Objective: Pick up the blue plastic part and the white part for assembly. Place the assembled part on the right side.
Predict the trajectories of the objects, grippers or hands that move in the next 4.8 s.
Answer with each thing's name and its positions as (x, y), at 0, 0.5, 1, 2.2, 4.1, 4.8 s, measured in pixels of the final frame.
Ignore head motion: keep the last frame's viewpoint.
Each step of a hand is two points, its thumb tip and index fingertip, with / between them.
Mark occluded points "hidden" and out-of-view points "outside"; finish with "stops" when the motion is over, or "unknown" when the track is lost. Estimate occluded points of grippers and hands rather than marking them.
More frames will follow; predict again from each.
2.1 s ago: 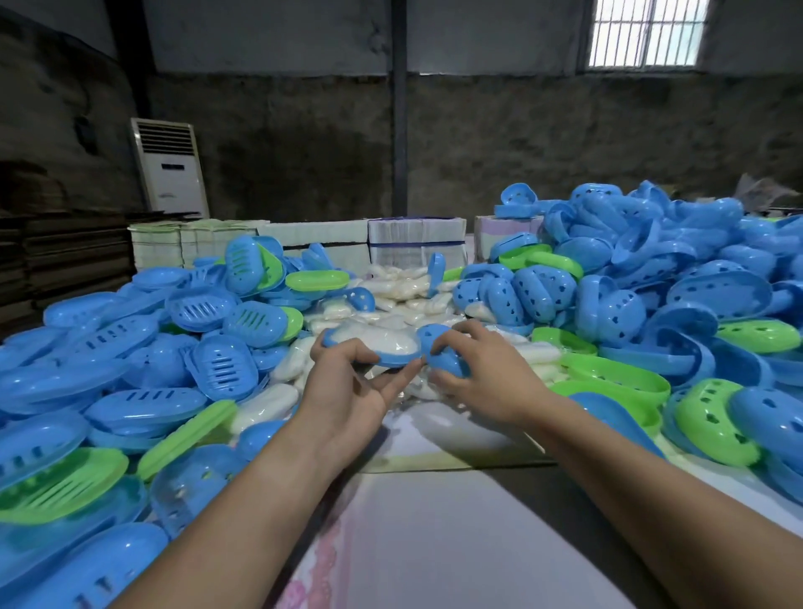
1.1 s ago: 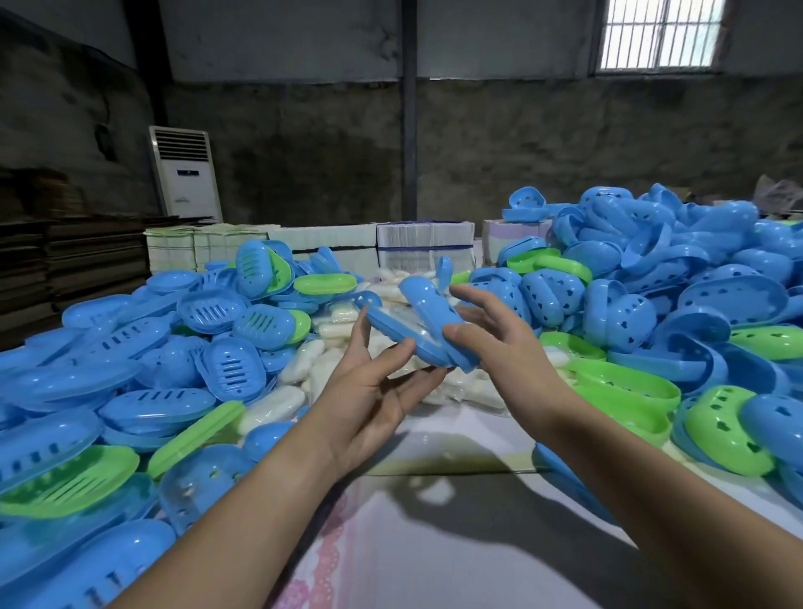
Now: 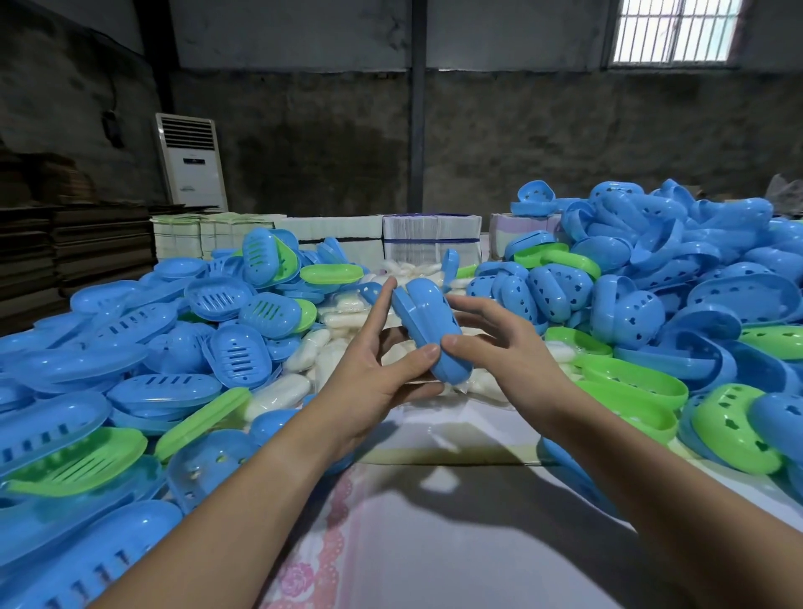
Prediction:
blue slotted soap dish base: (415, 329) (418, 330) (434, 345) (510, 324) outside hidden
blue perforated soap dish lid: (437, 328) (437, 329) (451, 341) (518, 316) outside hidden
left hand: (445, 354)/(398, 277) (443, 355)/(400, 266) (456, 371)/(426, 277) (449, 371)/(432, 299) (428, 400)/(431, 386) (394, 369)/(406, 362)
right hand: (442, 339)/(440, 298) (445, 342)/(444, 304) (451, 337)/(445, 280) (491, 347)/(508, 289) (682, 326)/(666, 316) (444, 395)/(424, 384)

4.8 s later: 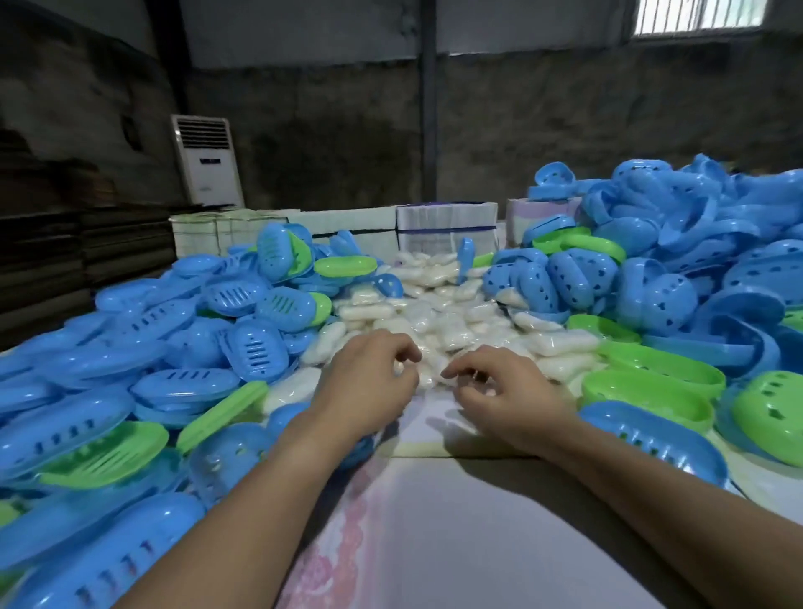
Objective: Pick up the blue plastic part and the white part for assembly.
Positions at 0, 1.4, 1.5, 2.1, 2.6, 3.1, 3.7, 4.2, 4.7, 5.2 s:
blue slotted soap dish base: (257, 349) (357, 297) (414, 294) (468, 313) (462, 325) (465, 333) (498, 360) (491, 348) (496, 353) (498, 348)
white wrapped soap bar: (561, 342) (561, 342) (561, 342) (561, 342) hidden hidden (496, 321) (479, 329) (486, 338) (495, 336)
left hand: (409, 362)/(421, 355) (328, 279)/(354, 258) (384, 285)/(395, 271) (465, 316)/(463, 301) (489, 351)/(461, 292) (489, 354)/(464, 315) (515, 361)/(501, 336) (495, 342)/(491, 327) (494, 346)/(491, 331) (489, 338)/(483, 333)
right hand: (461, 388)/(439, 377) (454, 384)/(435, 372) (453, 361)/(448, 362) (493, 332)/(493, 375) (551, 344)/(542, 322) (559, 348)/(542, 322) (493, 308)/(493, 288) (491, 329)/(473, 317) (491, 339)/(474, 320) (640, 320)/(644, 289)

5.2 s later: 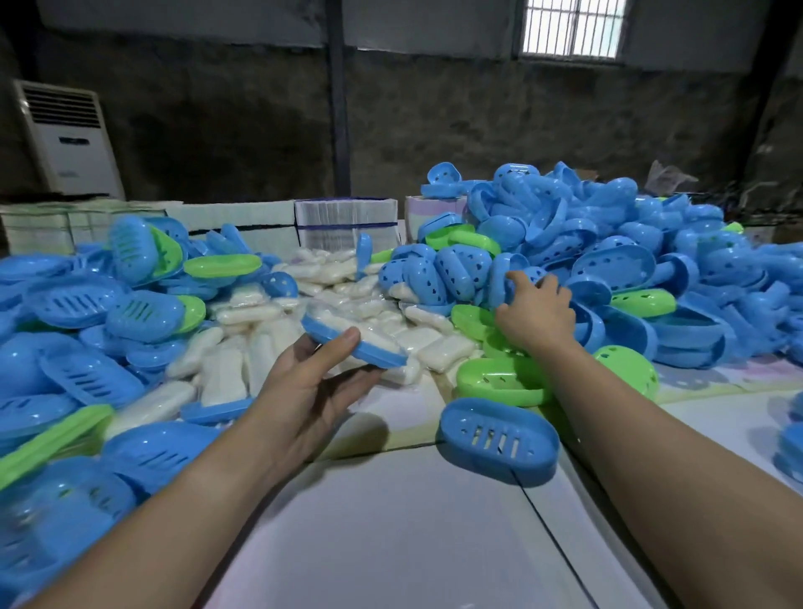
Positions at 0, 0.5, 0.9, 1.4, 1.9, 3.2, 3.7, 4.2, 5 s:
blue slotted soap dish base: (353, 343) (349, 340) (349, 341) (346, 341) (343, 335) (327, 321) stops
white wrapped soap bar: (356, 330) (351, 326) (352, 327) (351, 326) (344, 319) (314, 303) hidden hidden hidden
blue perforated soap dish lid: (532, 286) (525, 282) (537, 286) (543, 281) (525, 268) (339, 291) (339, 313) (336, 321) (343, 314)
left hand: (353, 333)/(356, 328) (351, 328)/(351, 325) (351, 331)/(353, 324) (348, 328)/(352, 325) (341, 322)/(351, 318) (326, 305)/(343, 291) (342, 309)/(346, 299) (342, 317)/(349, 305) (330, 301)/(343, 289)
right hand: (507, 307)/(511, 279) (506, 308)/(503, 290) (514, 294)/(523, 275) (519, 299)/(526, 286) (530, 274)/(552, 248) (355, 304)/(360, 287) (351, 331)/(342, 285) (353, 336)/(336, 288) (346, 316)/(342, 260)

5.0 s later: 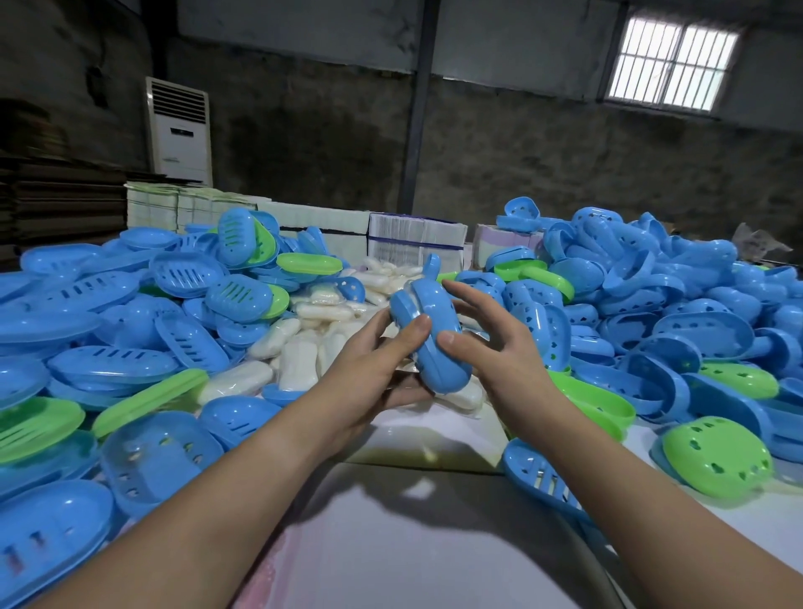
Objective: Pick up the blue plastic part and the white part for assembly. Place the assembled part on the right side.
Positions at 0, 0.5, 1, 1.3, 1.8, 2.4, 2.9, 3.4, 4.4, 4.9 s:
blue slotted soap dish base: (414, 339) (417, 349) (418, 346) (417, 347) (420, 350) (412, 343) (406, 340) (412, 342) (412, 362) (653, 376)
blue perforated soap dish lid: (440, 334) (435, 345) (436, 342) (447, 330) (441, 340) (432, 337) (427, 334) (429, 337) (424, 359) (663, 364)
left hand: (428, 319)/(432, 308) (430, 326)/(436, 312) (433, 334)/(434, 303) (431, 328)/(438, 307) (429, 324)/(441, 314) (421, 320)/(429, 306) (416, 317)/(421, 303) (424, 323)/(432, 306) (432, 342)/(438, 319) (434, 341)/(445, 349)
right hand: (438, 336)/(441, 282) (433, 338)/(431, 292) (434, 345)/(435, 292) (442, 328)/(440, 280) (434, 333)/(428, 291) (423, 331)/(427, 290) (423, 330)/(429, 289) (428, 333)/(432, 291) (417, 368)/(422, 314) (629, 392)/(641, 330)

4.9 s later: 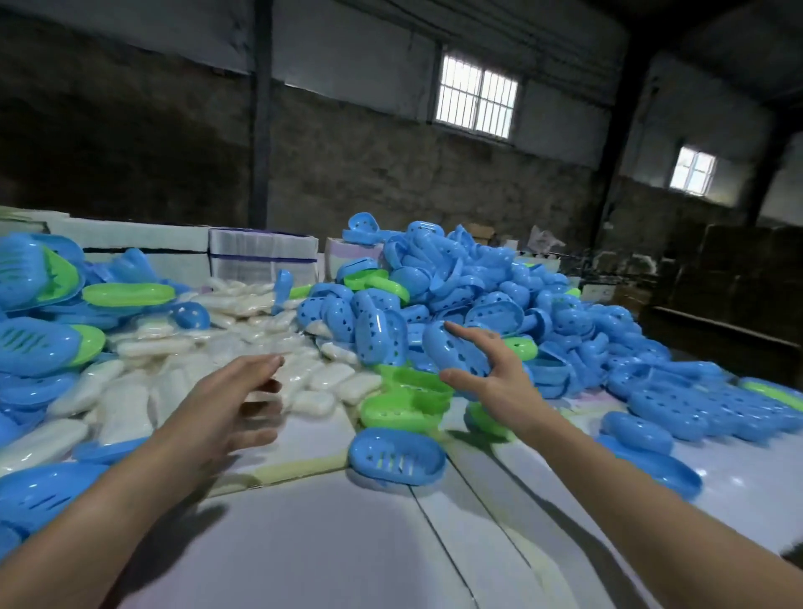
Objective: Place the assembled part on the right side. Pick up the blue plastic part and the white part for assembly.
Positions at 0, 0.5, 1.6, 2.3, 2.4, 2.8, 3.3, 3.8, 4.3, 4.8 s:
blue slotted soap dish base: (452, 358) hidden (662, 419) hidden hidden hidden hidden hidden hidden hidden
blue perforated soap dish lid: (457, 348) hidden (666, 406) hidden hidden hidden hidden hidden hidden hidden
blue slotted soap dish base: outside outside outside outside outside outside outside (85, 335) (184, 381) (187, 373)

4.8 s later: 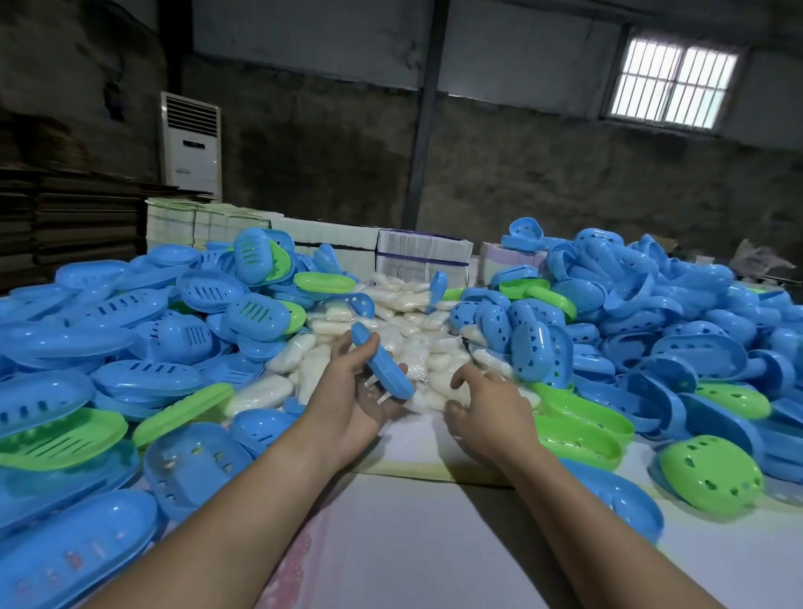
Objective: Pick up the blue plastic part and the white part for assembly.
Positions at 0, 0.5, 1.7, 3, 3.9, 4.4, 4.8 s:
blue slotted soap dish base: (381, 362) (416, 373) (423, 377) (410, 369) (415, 366) (412, 359) (405, 358)
white wrapped soap bar: (459, 387) (461, 343) (416, 358) (408, 351) hidden hidden hidden
blue perforated soap dish lid: (532, 350) (532, 350) (532, 346) (425, 344) (427, 356) (431, 347) (426, 348)
left hand: (385, 336)/(376, 328) (426, 363)/(393, 322) (418, 357)/(422, 345) (421, 361)/(418, 325) (433, 360)/(425, 327) (425, 347)/(422, 323) (420, 346)/(417, 313)
right hand: (451, 401)/(455, 383) (465, 353)/(472, 334) (519, 370)/(523, 339) (422, 350)/(430, 324) (427, 374)/(430, 326) (430, 359)/(442, 300) (421, 367)/(428, 310)

